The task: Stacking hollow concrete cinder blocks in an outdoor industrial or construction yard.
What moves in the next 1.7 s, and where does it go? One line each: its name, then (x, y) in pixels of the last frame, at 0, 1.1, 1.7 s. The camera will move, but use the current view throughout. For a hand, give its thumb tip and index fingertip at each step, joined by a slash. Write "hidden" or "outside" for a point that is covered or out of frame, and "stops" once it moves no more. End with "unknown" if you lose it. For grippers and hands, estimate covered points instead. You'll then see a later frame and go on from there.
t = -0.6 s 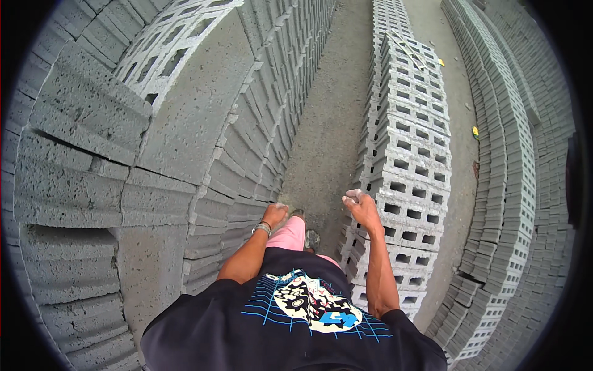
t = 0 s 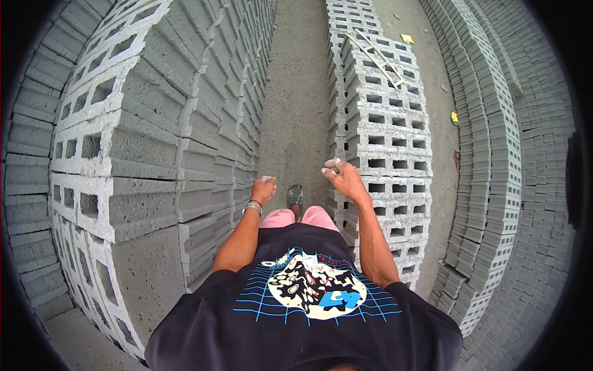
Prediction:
white ladder-shaped metal frame: (375, 58) (373, 57) (364, 50)
left hand: (274, 177)/(275, 180) (299, 41)/(295, 46) (335, 11)/(331, 14)
right hand: (326, 168)/(330, 164) (377, 82)/(383, 78) (363, 77)/(373, 81)

